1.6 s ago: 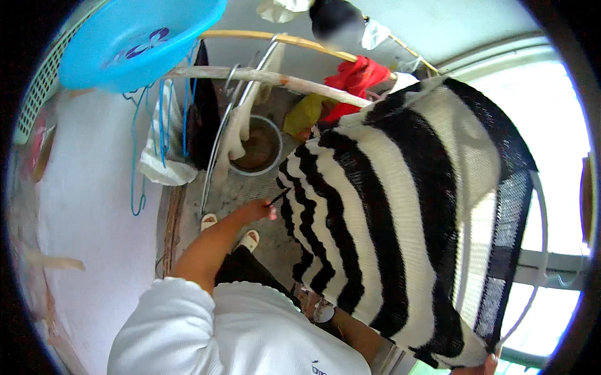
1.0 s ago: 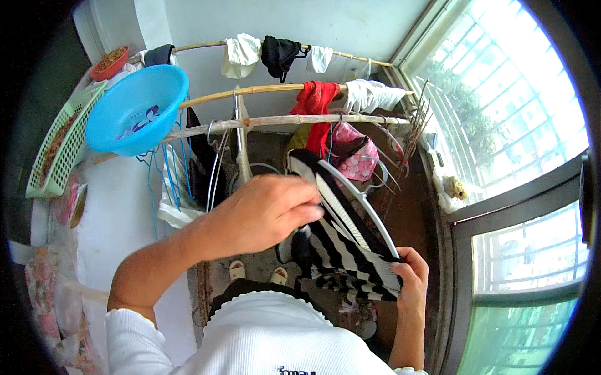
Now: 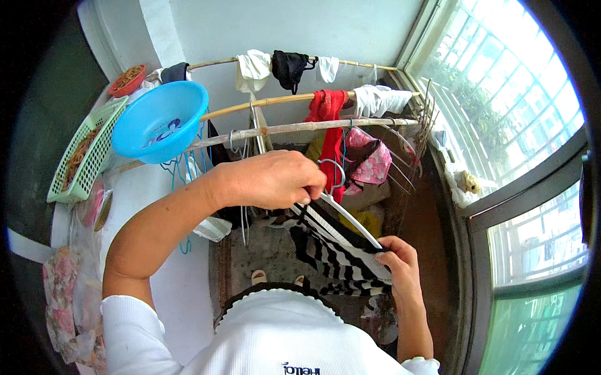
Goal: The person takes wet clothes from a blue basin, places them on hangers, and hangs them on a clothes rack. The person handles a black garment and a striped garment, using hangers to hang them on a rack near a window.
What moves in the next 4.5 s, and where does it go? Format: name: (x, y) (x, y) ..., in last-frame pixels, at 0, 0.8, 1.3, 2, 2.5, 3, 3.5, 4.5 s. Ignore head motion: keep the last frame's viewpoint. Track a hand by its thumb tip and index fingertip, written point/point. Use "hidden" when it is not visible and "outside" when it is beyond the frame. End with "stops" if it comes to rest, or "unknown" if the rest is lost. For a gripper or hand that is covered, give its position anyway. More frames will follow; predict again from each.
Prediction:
black and white striped knit garment: (336, 251) (337, 253) (334, 248) (321, 240) (328, 253) (331, 251) (334, 250) (284, 164)
white plastic hanger: (338, 208) (337, 218) (335, 199) (326, 201) (338, 226) (341, 231) (342, 231) (293, 152)
beige knit garment on a hanger: (261, 131) (261, 131) (261, 131) (261, 131) (261, 131) (261, 131) (299, 157) (264, 146)
left hand: (304, 198)/(308, 194) (315, 197)/(315, 196) (308, 189)/(305, 193) (315, 199)/(318, 201) (323, 226)/(323, 222) (311, 176)/(318, 159) (275, 181)/(273, 180) (292, 170)/(289, 164)
right hand: (380, 259)/(375, 249) (366, 251)/(363, 244) (368, 246)/(365, 240) (343, 237)/(342, 234) (351, 258)/(351, 259) (363, 272)/(359, 273) (362, 269)/(358, 268) (302, 170)/(301, 170)

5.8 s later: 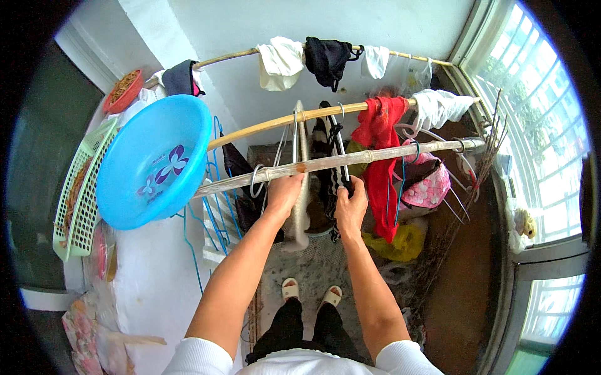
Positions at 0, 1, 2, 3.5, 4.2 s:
black and white striped knit garment: (328, 173) (340, 162) (323, 176) stops
beige knit garment on a hanger: (299, 183) (249, 211) (246, 209) (260, 217) (245, 220)
silver metal hangers: (270, 183) (270, 183) (270, 183) (241, 232) (254, 223)
left hand: (303, 172)/(300, 178) (219, 203)/(220, 206) (227, 215)/(226, 206) (251, 283)/(238, 263) (259, 289)/(259, 276)
right hand: (344, 188)/(350, 180) (340, 190)/(347, 176) (257, 157)/(257, 158) (285, 220)/(285, 201) (253, 252)/(257, 245)

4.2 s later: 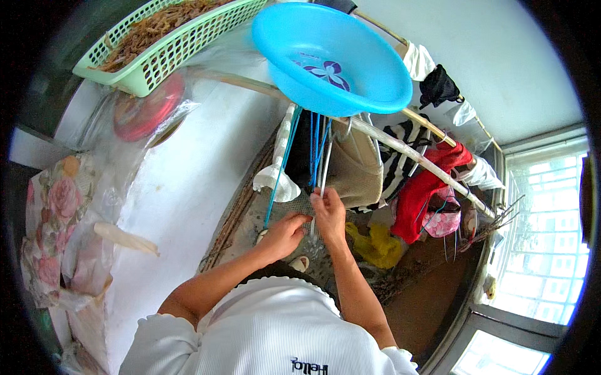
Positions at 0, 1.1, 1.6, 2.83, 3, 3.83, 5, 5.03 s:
black and white striped knit garment: (399, 159) (399, 159) (399, 159) (399, 159) (399, 159) (399, 159) (401, 177) (400, 175)
white plastic hanger: (419, 157) (419, 157) (419, 157) (419, 157) (419, 157) (419, 157) (433, 152) (431, 149)
blue plastic basin: (331, 61) (331, 61) (331, 61) (477, 211) (454, 235) (472, 281) (459, 302) (457, 302)
silver metal hangers: (324, 169) (355, 182) stops
grey and white striped garment on a blue hanger: (279, 159) (279, 159) (279, 159) (284, 169) (273, 161) (253, 154) (290, 169) (290, 169)
left hand: (304, 231)/(308, 218) (328, 180)/(323, 164) (320, 192)/(307, 181) (276, 170)/(276, 161) (255, 160)/(255, 150) (221, 154)/(220, 145) (445, 137)/(449, 138) (446, 133)/(449, 135)
right hand: (317, 194)/(319, 190) (351, 203)/(351, 200) (356, 187)/(368, 176) (492, 270)/(488, 257) (477, 286)/(471, 269) (474, 331)/(472, 319) (458, 344)/(455, 335) (458, 345)/(455, 335)

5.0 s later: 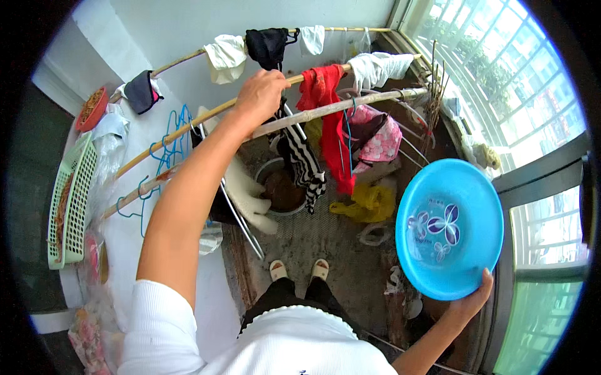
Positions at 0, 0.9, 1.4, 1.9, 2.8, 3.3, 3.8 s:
black and white striped knit garment: (299, 155) (278, 156) (266, 154) (266, 154) (266, 154) (266, 154) hidden
white plastic hanger: (289, 112) (272, 118) (258, 110) (258, 110) (258, 110) hidden hidden
blue plastic basin: (449, 229) (429, 205) (404, 191) (391, 183) (363, 166) (320, 125) (224, 146)
silver metal hangers: (239, 214) (239, 214) (232, 198) (207, 191) (164, 216) (150, 206) hidden
left hand: (279, 89)/(286, 86) (259, 95)/(263, 93) (225, 179)/(227, 174) (206, 187)/(206, 184) (167, 208)/(166, 204) (190, 240)/(195, 228) (281, 318)/(279, 312)
right hand: (489, 270)/(481, 257) (473, 237)/(464, 227) (456, 218)/(446, 208) unknown

